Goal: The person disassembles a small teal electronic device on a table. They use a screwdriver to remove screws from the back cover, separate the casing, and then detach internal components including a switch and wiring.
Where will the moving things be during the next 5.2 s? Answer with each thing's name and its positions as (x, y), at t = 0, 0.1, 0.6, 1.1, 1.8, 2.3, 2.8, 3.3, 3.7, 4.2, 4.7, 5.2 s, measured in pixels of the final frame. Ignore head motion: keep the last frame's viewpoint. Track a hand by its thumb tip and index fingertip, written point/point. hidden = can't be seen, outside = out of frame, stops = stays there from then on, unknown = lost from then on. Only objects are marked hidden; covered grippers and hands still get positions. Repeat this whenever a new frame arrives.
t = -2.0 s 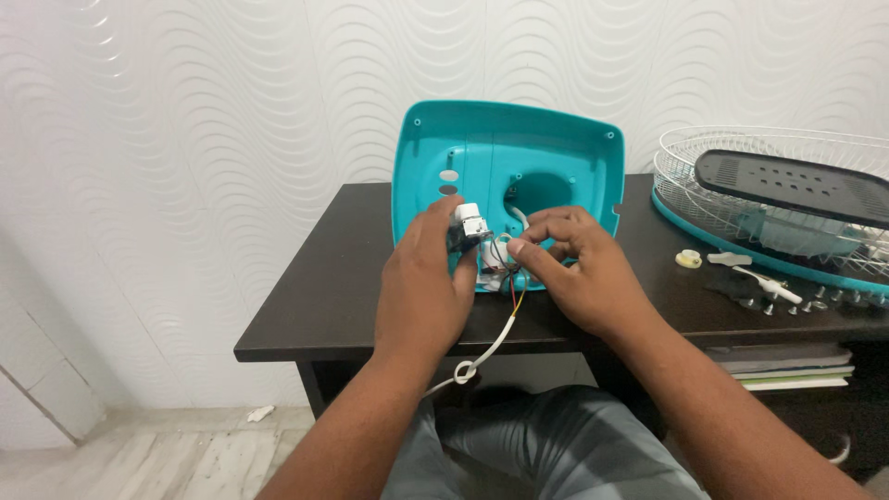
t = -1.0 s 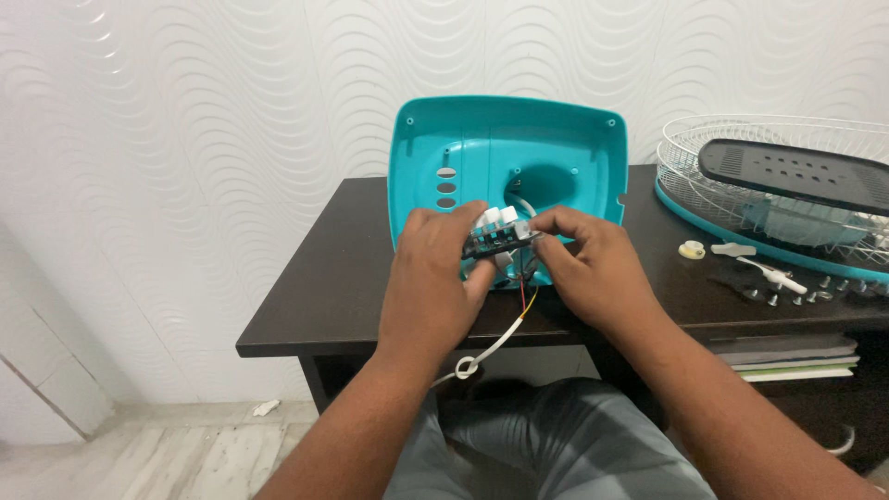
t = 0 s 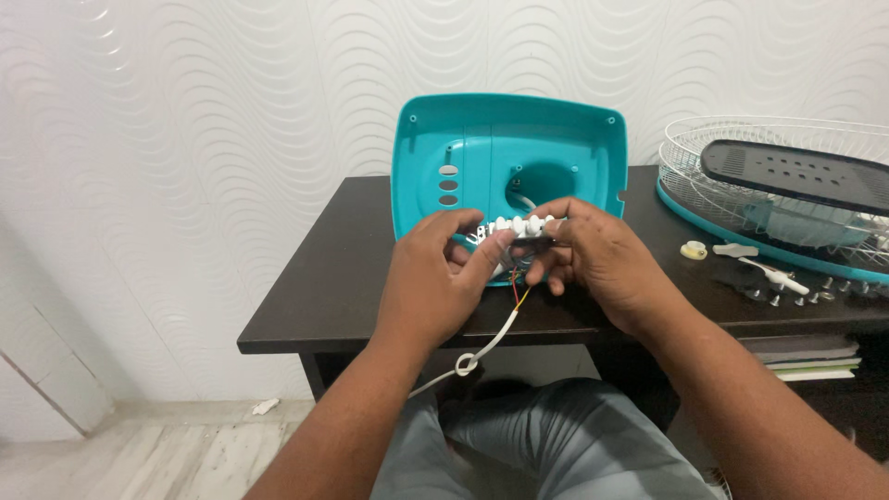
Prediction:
push-button switch assembly with white buttons: (515, 233) (510, 234) (509, 226) (508, 228) (504, 244) (507, 241) (505, 244) (500, 246) (505, 250) (503, 251) (511, 252) (504, 246)
left hand: (506, 240)/(481, 222) (497, 231)/(478, 221) (497, 227)/(488, 217) (497, 246)/(480, 215) (501, 267)/(488, 233) (495, 270)/(488, 223) (490, 272)/(487, 227) (494, 275)/(489, 228) (499, 274)/(494, 235) (483, 273)/(494, 228) stops
right hand: (551, 224)/(528, 226) (543, 229)/(521, 226) (536, 229)/(520, 211) (529, 241)/(516, 205) (514, 269)/(512, 226) (520, 265)/(520, 227) (519, 273)/(511, 218) (518, 271)/(517, 219) (515, 283)/(512, 228) (511, 278)/(512, 232) (567, 223)/(526, 222) (524, 276)/(516, 225)

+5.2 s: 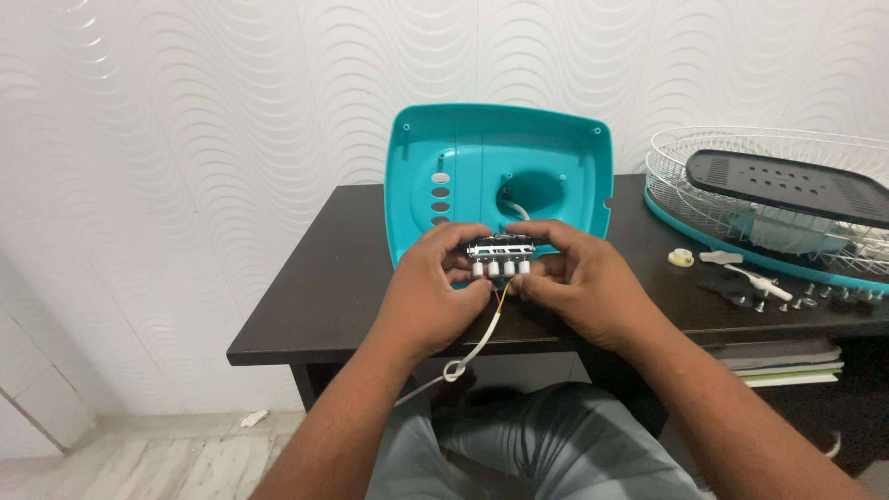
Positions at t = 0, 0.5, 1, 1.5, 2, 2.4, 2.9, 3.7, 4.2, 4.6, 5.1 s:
right hand: (519, 284)/(512, 234) (515, 283)/(511, 231) (506, 297)/(508, 239) (508, 286)/(511, 227) (515, 284)/(519, 236) (522, 280)/(525, 234) (527, 278)/(520, 235) (520, 285)/(525, 241) (526, 285)/(525, 242) (528, 285)/(520, 242) (525, 293)/(520, 241)

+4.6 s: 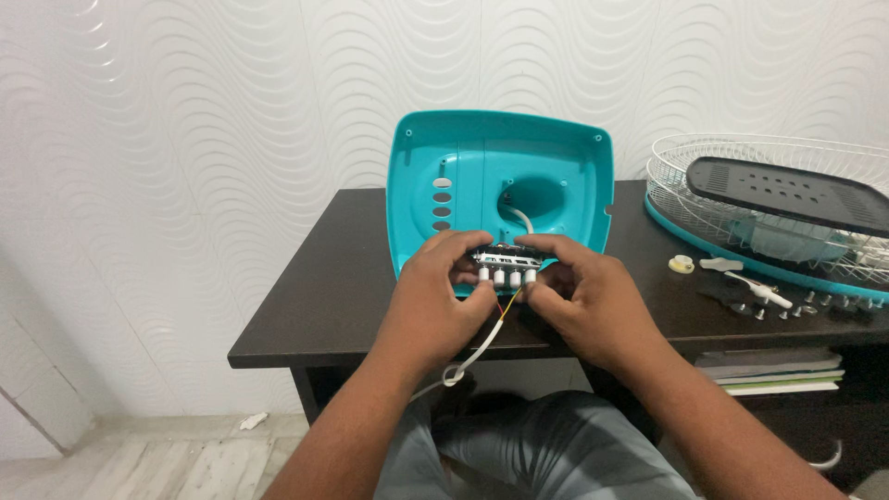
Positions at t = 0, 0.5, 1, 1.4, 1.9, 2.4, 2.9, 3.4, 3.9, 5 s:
left hand: (486, 283)/(490, 238) (501, 285)/(493, 243) (483, 285)/(491, 241) (492, 288)/(495, 240) (495, 288)/(492, 237) (501, 290)/(491, 248) (489, 286)/(493, 241) (495, 290)/(492, 239) (501, 294)/(493, 257) (500, 295)/(492, 252)

